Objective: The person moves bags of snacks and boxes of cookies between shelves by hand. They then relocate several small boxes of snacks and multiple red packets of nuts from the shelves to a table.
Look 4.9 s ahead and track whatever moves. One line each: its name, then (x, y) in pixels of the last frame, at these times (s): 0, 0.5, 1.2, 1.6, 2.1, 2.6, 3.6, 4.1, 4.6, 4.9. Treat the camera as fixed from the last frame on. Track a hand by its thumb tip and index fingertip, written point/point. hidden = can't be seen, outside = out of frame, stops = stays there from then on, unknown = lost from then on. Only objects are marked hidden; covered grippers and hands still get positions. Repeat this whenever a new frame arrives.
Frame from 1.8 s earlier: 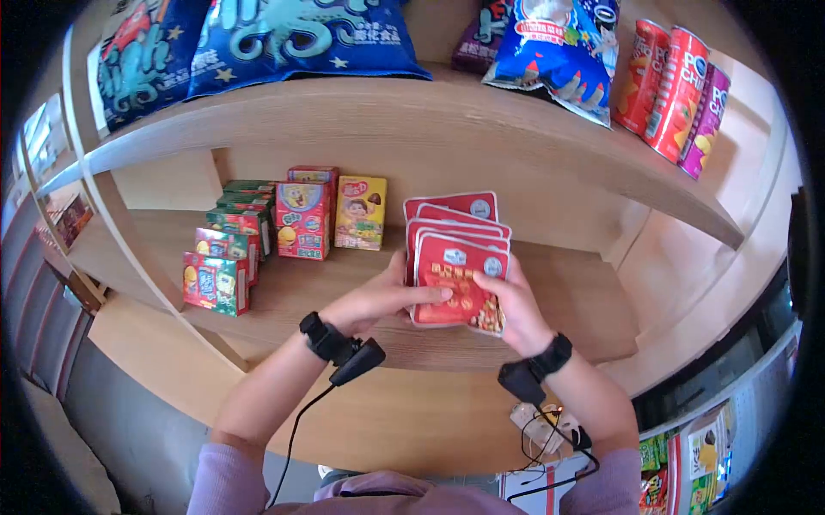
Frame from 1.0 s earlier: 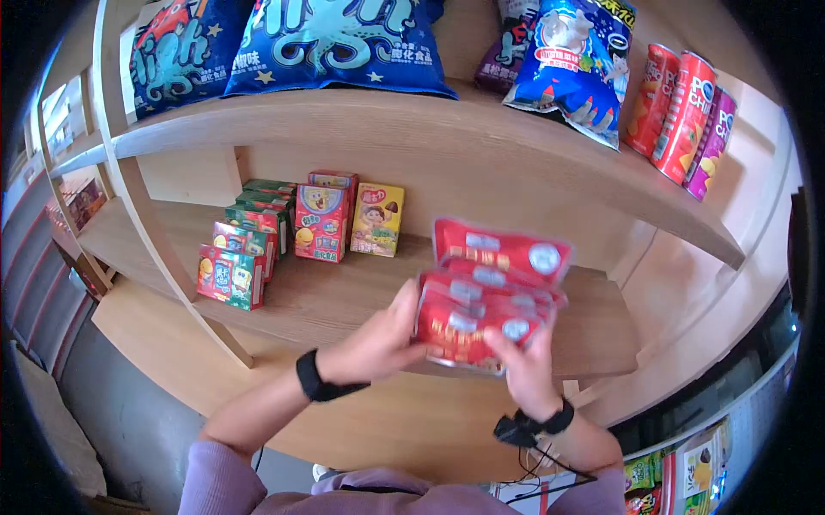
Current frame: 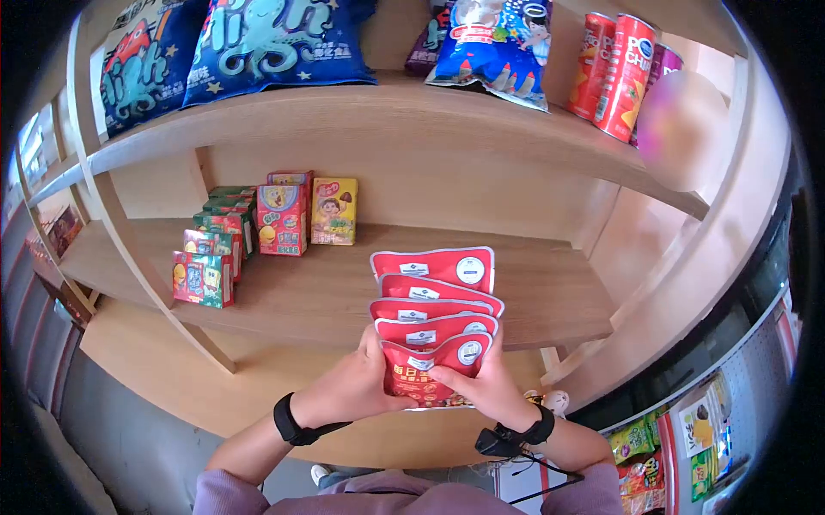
stack of red nut packets: (436, 330) (333, 360) (116, 470) hidden hidden hidden hidden hidden hidden hidden
left hand: (416, 403)/(396, 320) (317, 447)/(274, 364) (132, 507)/(116, 485) unknown
right hand: (432, 369)/(469, 310) (355, 402)/(379, 332) (132, 487)/(119, 450) unknown

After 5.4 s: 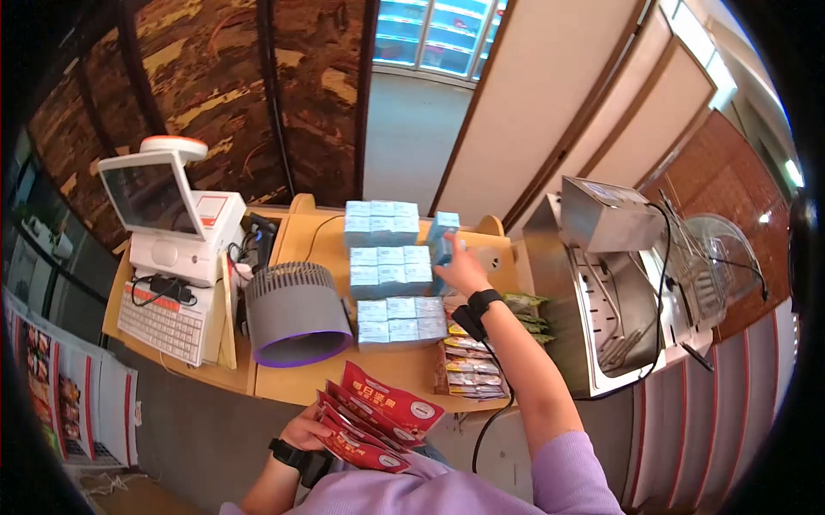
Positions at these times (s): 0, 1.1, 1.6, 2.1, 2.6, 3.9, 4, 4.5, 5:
stack of red nut packets: (376, 417) (360, 412) (356, 417) (309, 431) (302, 434) (298, 429) stops
pair of light blue cartons: (441, 248) (441, 252) (438, 250) (437, 368) (364, 375) (378, 372) stops
single light blue carton: (445, 223) (445, 223) (445, 223) (445, 223) (445, 223) (466, 335) (436, 380) (424, 354) (424, 356)
left hand: (325, 434)/(345, 396) (316, 433)/(330, 395) (314, 439)/(328, 399) (252, 417)/(284, 393) (233, 409)/(278, 396) (232, 405)/(268, 390) (231, 399)/(269, 385) (230, 399)/(262, 390) (237, 393)/(273, 383)
right hand: (435, 268)/(447, 236) (441, 262)/(442, 228) (436, 278)/(442, 236) (465, 396)/(464, 325) (361, 396)/(365, 353) (486, 347)/(486, 316) (455, 386)/(450, 360) (405, 391)/(401, 368) (393, 403)/(383, 378)

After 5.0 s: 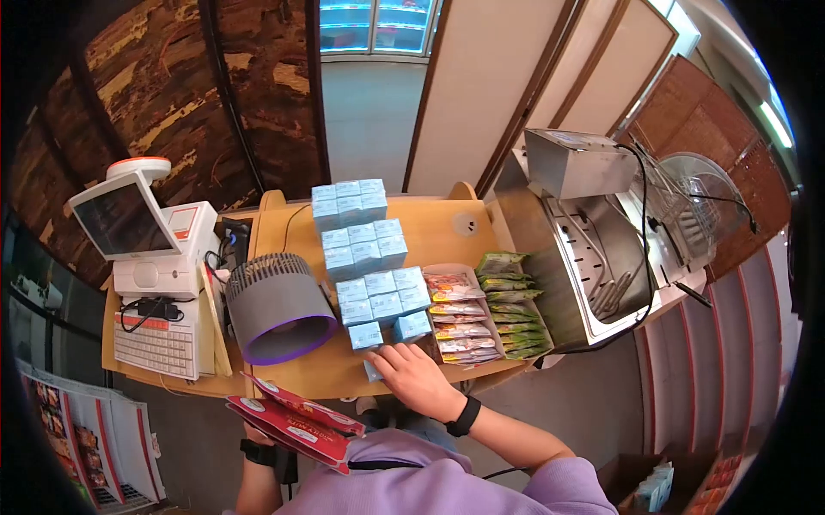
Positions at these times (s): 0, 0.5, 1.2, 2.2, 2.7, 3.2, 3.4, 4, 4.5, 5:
stack of red nut packets: (297, 422) (304, 414) (310, 415) (323, 413) (472, 404) (481, 374) (475, 386) (476, 403) (495, 358) (476, 341)
red box of snack sachets: (460, 317) (460, 317) (458, 314) (438, 243) stops
green box of snack sachets: (513, 306) (513, 306) (514, 297) (482, 218) (487, 235) stops
left hand: (236, 397)/(269, 380) (226, 390)/(261, 359) (249, 394)/(281, 374) (263, 399)/(293, 372) (434, 411)/(451, 374) (459, 374)/(473, 360) (456, 382)/(472, 361) (467, 368)/(473, 373) (480, 342)/(477, 327) (462, 352)/(433, 332)
right hand: (388, 380)/(373, 356) (513, 345)/(524, 342) (492, 319)/(499, 327) (472, 240)/(483, 239) (560, 387)/(518, 364) (537, 352)/(523, 342) (521, 362)/(517, 346) (498, 393)/(493, 385) (507, 372)/(506, 363) (502, 354)/(493, 346)

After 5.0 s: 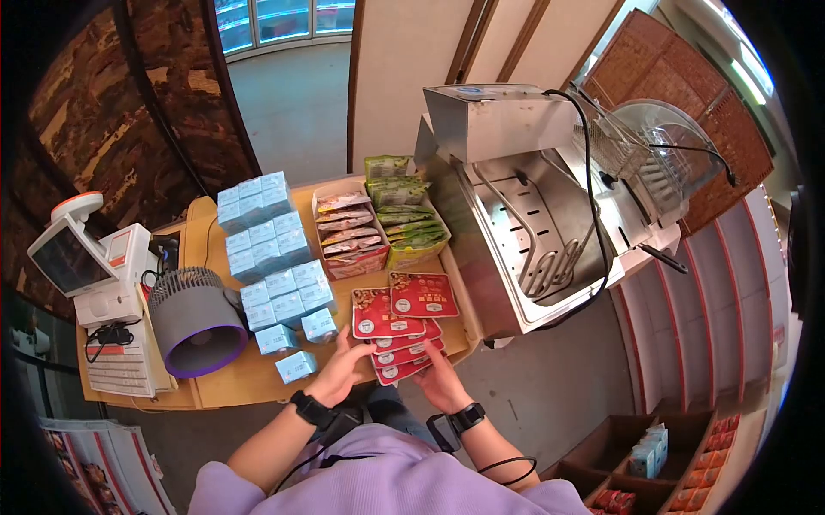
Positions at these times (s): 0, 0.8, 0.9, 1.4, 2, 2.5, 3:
left hand: (376, 348)/(352, 326) (373, 360)/(380, 361) (372, 360)/(379, 360) (376, 361)/(380, 357) (364, 386)/(364, 384) (378, 395)/(381, 394) (381, 364)/(388, 361)
right hand: (428, 345)/(421, 336) (445, 311)/(455, 301) (444, 305)/(451, 295) (414, 314)/(420, 294) (429, 364)/(438, 343) (455, 441)/(456, 430) (508, 492)/(508, 483)

